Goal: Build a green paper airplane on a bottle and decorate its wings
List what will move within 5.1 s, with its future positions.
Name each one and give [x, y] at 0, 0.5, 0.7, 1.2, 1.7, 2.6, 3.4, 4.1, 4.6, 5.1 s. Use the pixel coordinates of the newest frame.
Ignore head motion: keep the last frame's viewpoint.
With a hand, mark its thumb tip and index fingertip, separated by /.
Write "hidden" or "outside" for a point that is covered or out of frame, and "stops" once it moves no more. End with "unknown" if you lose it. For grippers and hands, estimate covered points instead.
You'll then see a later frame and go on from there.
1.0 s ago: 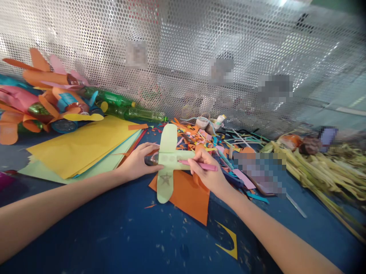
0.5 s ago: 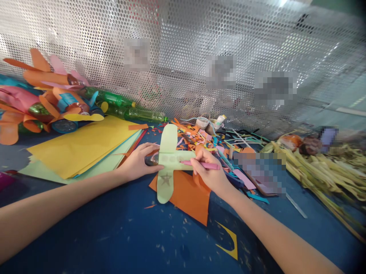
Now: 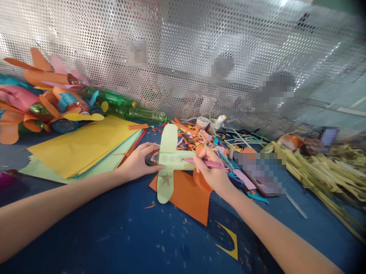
right hand: [195, 156]/[202, 163] [190, 160]/[197, 165] [189, 160]/[196, 164] [189, 161]/[195, 165] [199, 154]/[203, 161] stops

